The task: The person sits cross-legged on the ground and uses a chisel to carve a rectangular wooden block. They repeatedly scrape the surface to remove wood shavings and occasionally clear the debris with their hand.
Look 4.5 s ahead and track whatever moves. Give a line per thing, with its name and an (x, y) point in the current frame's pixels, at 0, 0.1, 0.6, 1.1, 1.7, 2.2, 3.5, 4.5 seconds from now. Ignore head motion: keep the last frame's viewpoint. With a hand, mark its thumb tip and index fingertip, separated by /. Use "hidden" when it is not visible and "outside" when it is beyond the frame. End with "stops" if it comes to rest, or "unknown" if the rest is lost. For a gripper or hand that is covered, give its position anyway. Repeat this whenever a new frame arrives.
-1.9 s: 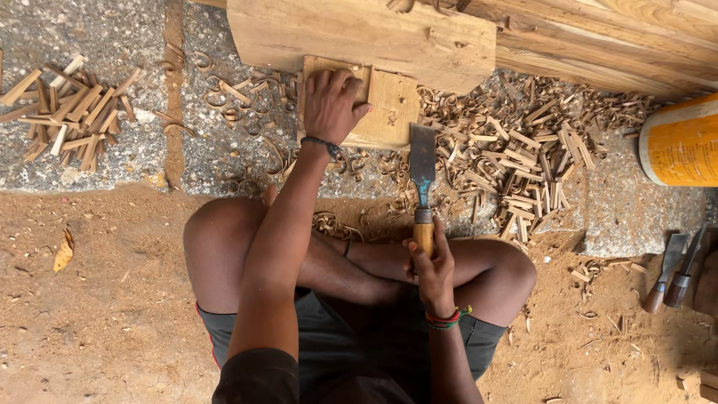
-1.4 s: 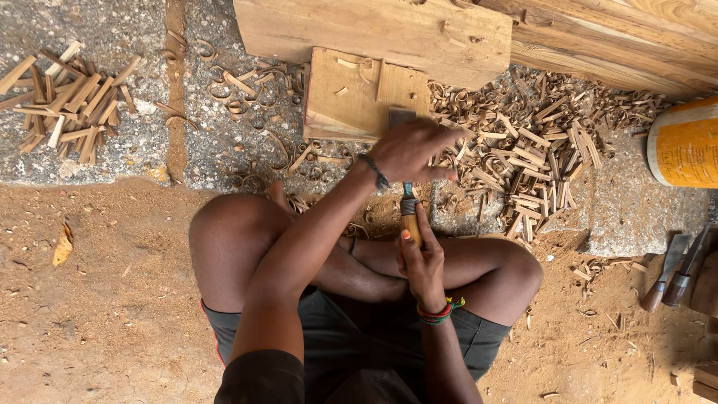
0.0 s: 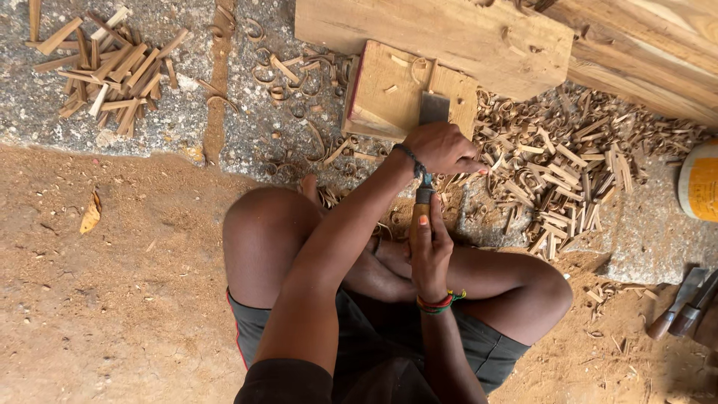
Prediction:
wide chisel with wooden handle: (427, 171) (428, 165) (431, 150) (453, 153) (466, 187) (456, 184) (459, 183) (439, 188)
thin pale wooden peg: (432, 76) (432, 76) (432, 76) (432, 76) (431, 88) (424, 90) (418, 80) (431, 86)
left hand: (483, 170)/(462, 161) (483, 168)/(460, 157) (489, 148)/(461, 140) (490, 164)/(480, 144) (412, 88)/(415, 65) (380, 68)/(359, 34) (408, 110)/(401, 92) (474, 186)/(447, 186)
right hand: (424, 217)/(434, 194) (424, 212)/(434, 189) (425, 193)/(437, 171) (451, 210)/(463, 184) (455, 230)/(468, 212) (447, 226)/(453, 209) (448, 223)/(454, 207) (457, 234)/(455, 211)

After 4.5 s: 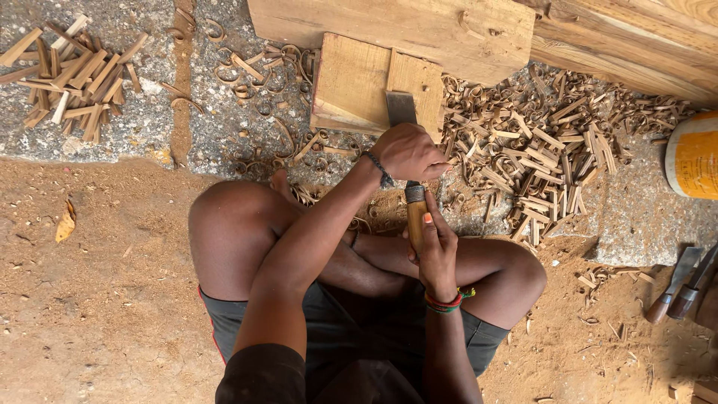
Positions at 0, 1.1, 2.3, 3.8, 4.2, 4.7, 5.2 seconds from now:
wide chisel with wooden handle: (411, 171) (402, 157) (400, 135) (425, 173) (416, 175) (402, 158) (401, 153)
left hand: (448, 168)/(422, 169) (439, 150)/(421, 149) (435, 140)/(417, 129) (416, 104)/(405, 58) (446, 171)/(460, 133) (449, 161)/(462, 117) (450, 151)/(462, 110)
right hand: (428, 216)/(428, 193) (406, 201)/(414, 179) (398, 176)/(408, 155) (428, 221)/(437, 197) (421, 220)/(429, 196) (408, 209)/(417, 184) (407, 201)/(415, 178)

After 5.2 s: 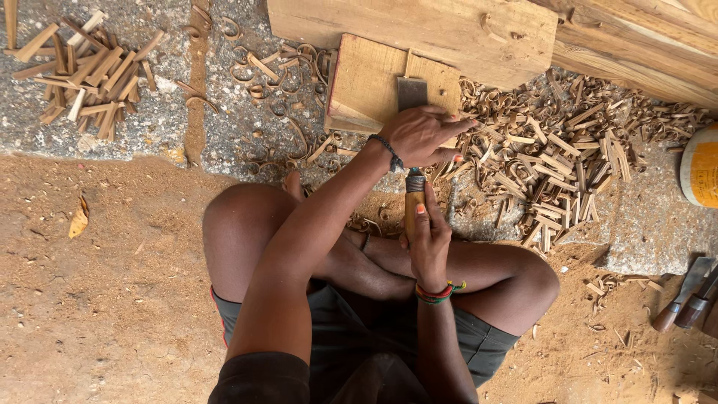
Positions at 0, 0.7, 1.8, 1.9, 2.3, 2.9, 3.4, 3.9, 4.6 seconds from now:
wide chisel with wooden handle: (414, 157) (415, 146) (464, 197) (456, 195) (432, 166) (442, 184) (393, 170) (345, 169) (382, 141)
thin pale wooden peg: (407, 64) (407, 64) (391, 76) (403, 80) (321, 83) (6, 109) hidden hidden hidden
left hand: (463, 156)/(476, 115) (458, 152)/(471, 105) (390, 94)/(371, 74) (387, 78)/(374, 72) (301, 96)/(293, 94) (31, 131)/(26, 132) (158, 140)/(90, 98) (292, 190)/(282, 169) (561, 194)/(575, 179)
right hand: (420, 205)/(427, 183) (417, 191)/(424, 168) (440, 244)/(454, 224) (438, 244)/(457, 220) (425, 218)/(446, 195) (433, 226)/(455, 209) (392, 214)/(402, 203) (357, 216)/(364, 202) (366, 217)/(372, 207)

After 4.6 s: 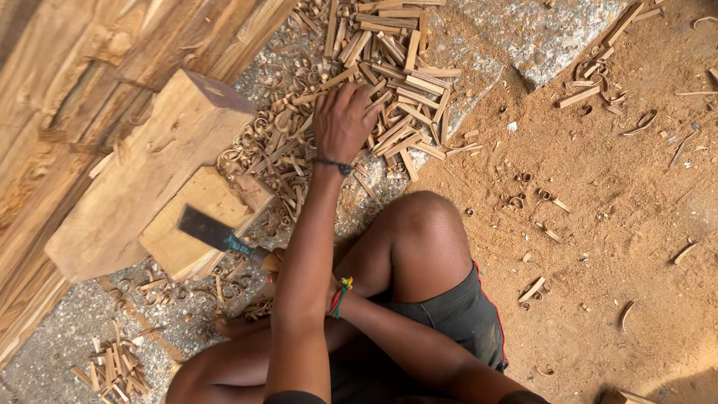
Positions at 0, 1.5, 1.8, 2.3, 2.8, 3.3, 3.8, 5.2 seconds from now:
wide chisel with wooden handle: (236, 245) (223, 252) (233, 256) (231, 251) (238, 230) (256, 238) (245, 224) (253, 233)
small rectangular wooden stick: hidden hidden hidden (364, 88) (160, 228) (168, 194) (139, 216) (193, 191)
left hand: (378, 107)/(367, 88) (388, 89)/(392, 77) (391, 87)/(398, 82) (357, 100)/(349, 93) (181, 235)/(170, 241) (174, 192)/(165, 208) (127, 267)/(122, 272) (217, 201)/(194, 190)
right hand: (287, 293)/(291, 278) (285, 306)/(284, 290) (288, 307)/(286, 290) (281, 287)/(281, 271) (273, 258)/(283, 244) (286, 264)/(299, 268) (279, 245)/(287, 244) (276, 275)/(285, 252)

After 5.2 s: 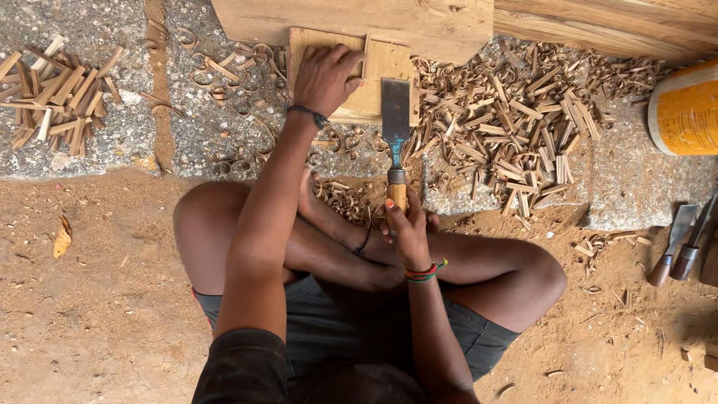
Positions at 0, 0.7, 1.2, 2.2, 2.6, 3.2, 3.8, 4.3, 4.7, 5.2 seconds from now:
wide chisel with wooden handle: (396, 151) (396, 154) (396, 157) (388, 156) (386, 150) (393, 126) (379, 110) (431, 150) (399, 156) (400, 157)
small rectangular wooden stick: (365, 56) (365, 56) (365, 58) (365, 58) (365, 58) hidden hidden (362, 72) stops
left hand: (361, 82)/(360, 54) (365, 85)/(365, 50) (440, 172)/(418, 162) (434, 151)/(405, 151) (432, 144)/(410, 145) (443, 129)/(413, 122) (402, 118)/(392, 112) (365, 98)/(356, 68) (366, 98)/(354, 78) (368, 91)/(351, 69)
right hand: (389, 201)/(392, 187) (395, 202)/(412, 175) (404, 200)/(408, 177) (394, 198)/(399, 176) (387, 190)/(396, 171) (389, 164)/(400, 147) (395, 151)/(394, 130) (433, 200)/(440, 176) (403, 198)/(409, 179) (398, 198)/(395, 197)

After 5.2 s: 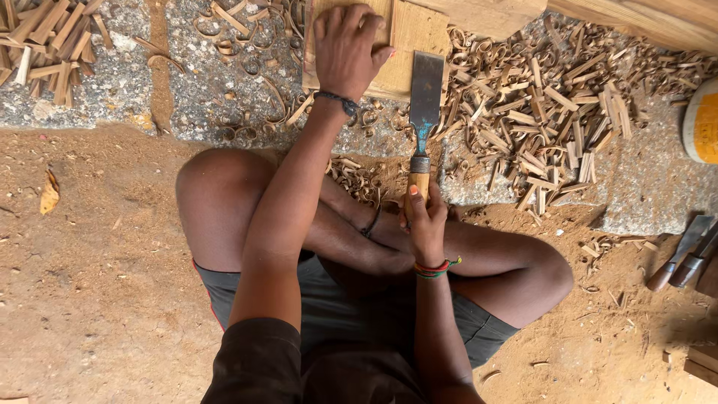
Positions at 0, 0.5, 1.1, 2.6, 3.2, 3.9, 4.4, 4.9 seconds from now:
wide chisel with wooden handle: (422, 137) (405, 146) (397, 143) (398, 139) (398, 139) (398, 140) (416, 128) (410, 111)
left hand: (393, 50)/(377, 20) (453, 145)/(460, 110) (443, 142)/(416, 138) (443, 125)/(418, 125) (443, 131)/(413, 131) (445, 130)/(415, 132) (462, 108)/(444, 105) (458, 98)/(427, 99)
right hand: (414, 185)/(410, 181) (408, 196)/(419, 170) (404, 195)/(412, 169) (402, 183)/(412, 161) (402, 187)/(409, 165) (400, 188)/(408, 165) (422, 174)/(429, 150) (415, 156)/(422, 133)

